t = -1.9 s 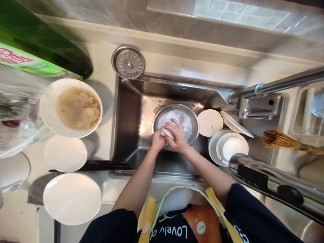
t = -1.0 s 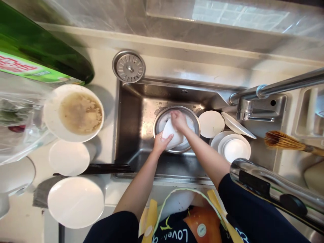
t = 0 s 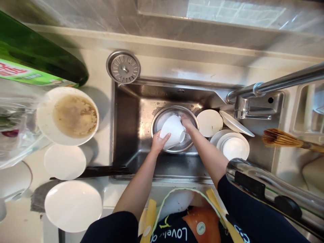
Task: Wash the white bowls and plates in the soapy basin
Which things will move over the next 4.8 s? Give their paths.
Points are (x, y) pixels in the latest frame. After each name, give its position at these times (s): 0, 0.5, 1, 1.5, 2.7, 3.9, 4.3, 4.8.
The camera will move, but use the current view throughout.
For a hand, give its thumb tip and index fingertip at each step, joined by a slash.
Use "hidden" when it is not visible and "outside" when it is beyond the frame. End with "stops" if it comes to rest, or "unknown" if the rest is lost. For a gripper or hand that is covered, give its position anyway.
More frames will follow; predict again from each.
white ceramic bowl: (173, 131) (165, 137) (163, 132) (162, 131) (173, 133) (169, 135) (163, 138) (164, 131)
white dishcloth: (182, 120) (161, 127) (183, 128) (166, 133) (182, 124) (181, 135) (174, 135) (183, 126)
left hand: (170, 134)/(168, 132) (167, 133)/(165, 130) (161, 131)/(159, 130) (161, 130)/(160, 130) (170, 135)/(168, 134) (166, 134)/(165, 133) (165, 136)/(163, 132) (162, 132)/(160, 130)
right hand: (181, 115)/(178, 116) (162, 121)/(160, 118) (179, 132)/(175, 127) (164, 137)/(161, 127) (181, 118)/(177, 120) (180, 120)/(177, 121) (167, 122)/(165, 118) (184, 129)/(180, 122)

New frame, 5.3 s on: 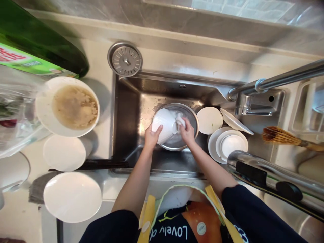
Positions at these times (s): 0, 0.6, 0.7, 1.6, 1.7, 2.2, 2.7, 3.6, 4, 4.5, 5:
white ceramic bowl: (164, 126) (165, 126) (167, 127) (165, 126) (165, 126) (165, 126) (165, 124) (163, 131) (168, 129) (172, 130) (166, 127)
white dishcloth: (180, 120) (179, 125) (181, 125) (172, 132) (173, 136) (184, 120) (166, 127) (160, 127) (180, 127) (183, 126) (180, 124)
left hand: (162, 126)/(159, 124) (164, 127)/(161, 125) (164, 127)/(161, 126) (163, 126)/(161, 124) (162, 125)/(160, 123) (163, 127)/(160, 125) (165, 130)/(163, 127) (165, 130)/(164, 129) (169, 130)/(167, 129) (173, 135)/(171, 131) (167, 128)/(165, 126)
right hand: (181, 124)/(180, 119) (181, 125)/(178, 123) (182, 123)/(180, 120) (177, 141)/(169, 133) (179, 143)/(171, 138) (181, 126)/(178, 118) (169, 134)/(165, 124) (158, 125)/(151, 120) (174, 111)/(170, 113) (173, 108)/(175, 116) (177, 115)/(178, 112)

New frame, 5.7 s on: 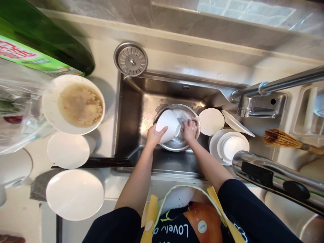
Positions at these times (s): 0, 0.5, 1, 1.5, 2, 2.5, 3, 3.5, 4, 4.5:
white ceramic bowl: (168, 126) (168, 124) (171, 127) (172, 132) (176, 129) (168, 131) (169, 129) (169, 129) (168, 130) (171, 129)
white dishcloth: (186, 126) (171, 125) (182, 126) (177, 125) (184, 118) (173, 121) (185, 124) (177, 126) (164, 125) (180, 122)
left hand: (167, 128)/(164, 126) (168, 130)/(166, 128) (171, 131)/(168, 130) (173, 132)/(170, 131) (174, 134)/(172, 133) (169, 128)/(167, 127) (164, 125)/(163, 125) (169, 127)/(168, 127) stops
right hand: (185, 129)/(183, 122) (170, 135)/(168, 127) (180, 116)/(176, 115) (173, 114)/(169, 116) (183, 113)/(179, 116) (171, 117)/(169, 114) (185, 127)/(184, 121) (176, 123)/(174, 116) (167, 125)/(161, 118) (177, 116)/(173, 113)

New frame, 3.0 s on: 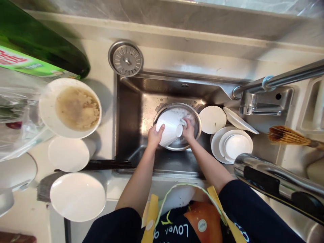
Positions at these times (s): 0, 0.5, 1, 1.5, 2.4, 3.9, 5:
white dishcloth: (185, 122) (177, 125) (163, 125) (180, 121) (185, 120) (183, 118) (186, 128)
left hand: (164, 124)/(162, 125) (169, 126)/(167, 126) (168, 126)/(167, 125) (169, 128)/(168, 127) (163, 126)/(161, 125) (166, 126)/(164, 126) (166, 125)/(165, 126)
right hand: (185, 125)/(184, 119) (175, 122)/(173, 115) (166, 124)/(159, 118) (177, 115)/(172, 112) (182, 124)/(179, 118) (184, 122)/(182, 116) (188, 129)/(188, 121)

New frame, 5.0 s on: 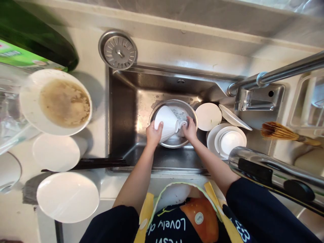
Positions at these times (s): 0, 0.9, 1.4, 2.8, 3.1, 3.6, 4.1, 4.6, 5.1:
white dishcloth: (182, 126) (175, 131) (170, 117) (165, 120) (160, 116) (162, 117) (164, 119) (173, 120) (179, 117)
right hand: (185, 126)/(184, 119) (182, 136)/(184, 137) (167, 124)/(162, 116) (168, 131)/(164, 120) (161, 119)/(159, 109) unknown

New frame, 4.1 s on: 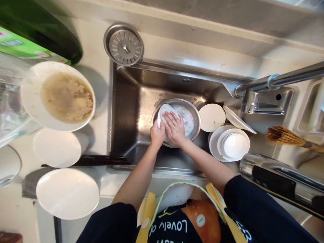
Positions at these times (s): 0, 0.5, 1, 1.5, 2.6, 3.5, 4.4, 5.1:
white ceramic bowl: (166, 119) (168, 124) (171, 124) (173, 124) (169, 122) (167, 118) (172, 119) (177, 124)
white dishcloth: (168, 118) (176, 120) (182, 117) (187, 114) (172, 118) (171, 115) (186, 118) (178, 119)
left hand: (162, 122)/(163, 121) (163, 120)/(163, 126) (160, 120)/(163, 122) (168, 123)/(168, 122) (169, 125)/(168, 125) (166, 123)/(166, 125) (169, 123)/(168, 125) (188, 140)/(186, 135)
right hand: (167, 126)/(163, 116) (169, 105)/(164, 105) unknown

